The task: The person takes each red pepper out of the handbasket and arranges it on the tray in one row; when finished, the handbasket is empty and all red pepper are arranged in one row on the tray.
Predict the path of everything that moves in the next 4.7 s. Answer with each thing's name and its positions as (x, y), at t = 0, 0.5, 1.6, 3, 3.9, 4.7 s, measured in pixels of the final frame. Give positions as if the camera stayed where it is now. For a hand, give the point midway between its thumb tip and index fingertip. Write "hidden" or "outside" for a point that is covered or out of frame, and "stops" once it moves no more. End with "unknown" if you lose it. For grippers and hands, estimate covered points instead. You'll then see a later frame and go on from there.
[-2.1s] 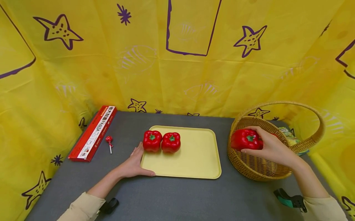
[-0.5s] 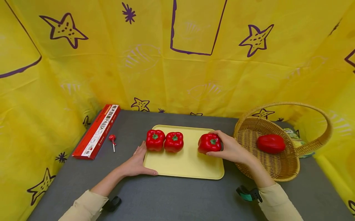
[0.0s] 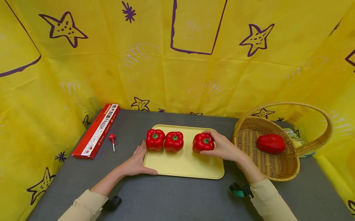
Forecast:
red bell pepper: (203, 142) (199, 142) (193, 141) stops
right hand: (200, 144) (195, 143) (189, 142) (200, 137) (229, 137) (249, 140)

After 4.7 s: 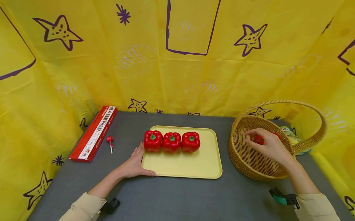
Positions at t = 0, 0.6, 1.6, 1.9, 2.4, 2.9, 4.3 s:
red bell pepper: (267, 140) (267, 140) (266, 141) (267, 141) (265, 141) (261, 142) (251, 143)
right hand: (245, 139) (256, 138) (268, 141) (270, 142) (267, 142) (262, 142) (253, 144)

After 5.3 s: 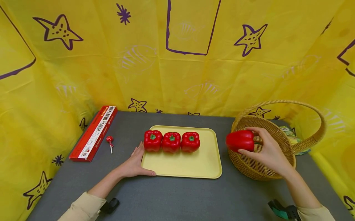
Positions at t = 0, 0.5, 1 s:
red bell pepper: (240, 141) (226, 142) (217, 143)
right hand: (242, 141) (226, 142) (215, 143)

